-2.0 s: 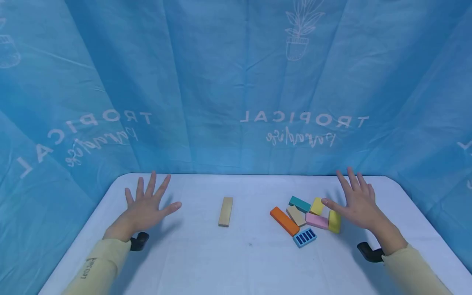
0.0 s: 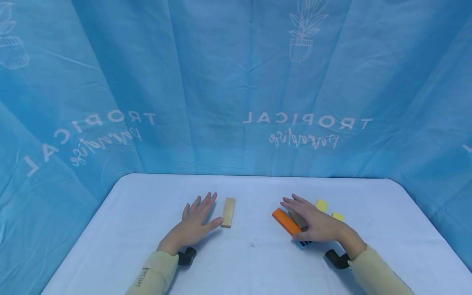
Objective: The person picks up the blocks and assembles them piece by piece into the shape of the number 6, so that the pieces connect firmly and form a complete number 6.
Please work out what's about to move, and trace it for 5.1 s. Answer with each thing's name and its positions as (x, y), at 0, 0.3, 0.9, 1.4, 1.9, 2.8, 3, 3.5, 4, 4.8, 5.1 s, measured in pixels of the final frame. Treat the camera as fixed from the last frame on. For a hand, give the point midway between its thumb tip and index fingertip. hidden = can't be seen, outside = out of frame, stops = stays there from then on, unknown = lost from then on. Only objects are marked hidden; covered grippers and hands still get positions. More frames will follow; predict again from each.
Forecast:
orange rectangular block: (286, 223) (286, 223) (286, 223) (286, 224) (287, 224) (281, 218) (278, 214) (271, 208) (263, 203) (254, 197) (249, 196)
right hand: (279, 218) (279, 220) (280, 222) (278, 222) (278, 222) (271, 215) (269, 213) (263, 207) (255, 203) (246, 197) (242, 195)

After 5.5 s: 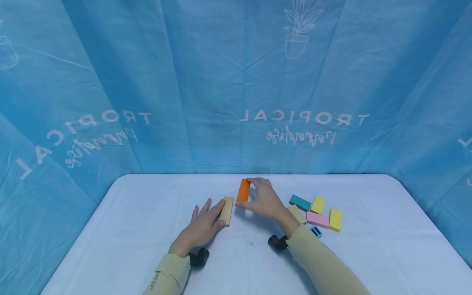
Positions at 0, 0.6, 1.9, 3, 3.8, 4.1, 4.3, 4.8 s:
orange rectangular block: (243, 192) (239, 187) (236, 184) stops
right hand: (236, 191) (233, 186) (229, 182) (229, 184) (232, 182) (232, 182) (232, 182) (236, 182)

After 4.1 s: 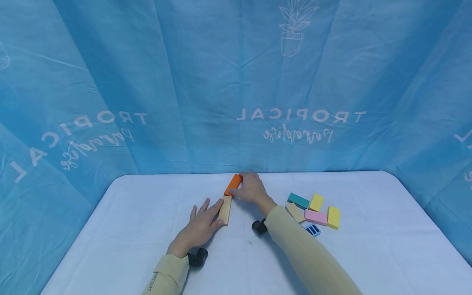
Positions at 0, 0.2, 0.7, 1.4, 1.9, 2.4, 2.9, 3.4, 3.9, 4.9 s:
right hand: (230, 182) (230, 182) (234, 181) (244, 185) (257, 193) (272, 201) (283, 210) (287, 212) stops

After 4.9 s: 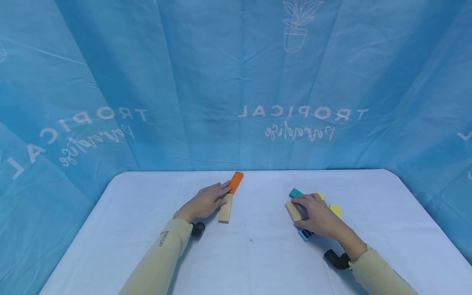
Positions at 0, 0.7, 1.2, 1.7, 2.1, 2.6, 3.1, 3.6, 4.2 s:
short natural wood block: (294, 212) (294, 212) (290, 211) (281, 215) (274, 218) (264, 224) (254, 229) (244, 234) (234, 237)
right hand: (287, 211) (286, 210) (282, 210) (274, 214) (267, 217) (256, 223) (246, 227) (236, 232) (227, 235)

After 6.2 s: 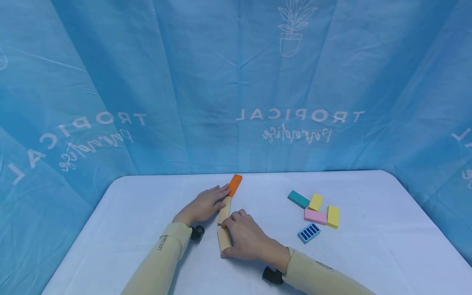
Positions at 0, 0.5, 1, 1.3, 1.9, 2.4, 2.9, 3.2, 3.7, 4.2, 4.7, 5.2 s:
right hand: (216, 239) (218, 238) (217, 237) (217, 237) (219, 235) (231, 225) (247, 214) (259, 207) (273, 200) (284, 193) (289, 191) (291, 194)

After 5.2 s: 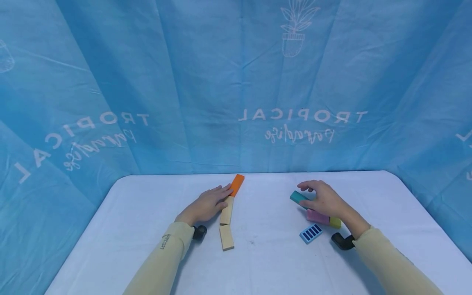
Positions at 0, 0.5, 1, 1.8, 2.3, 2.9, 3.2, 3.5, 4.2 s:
teal rectangular block: (299, 198) (299, 198) (298, 199) (298, 200) (297, 200) (298, 201) (296, 200) (293, 201) (284, 210)
right hand: (293, 194) (293, 198) (291, 199) (292, 199) (290, 198) (290, 199) (288, 199) (284, 200) (276, 209)

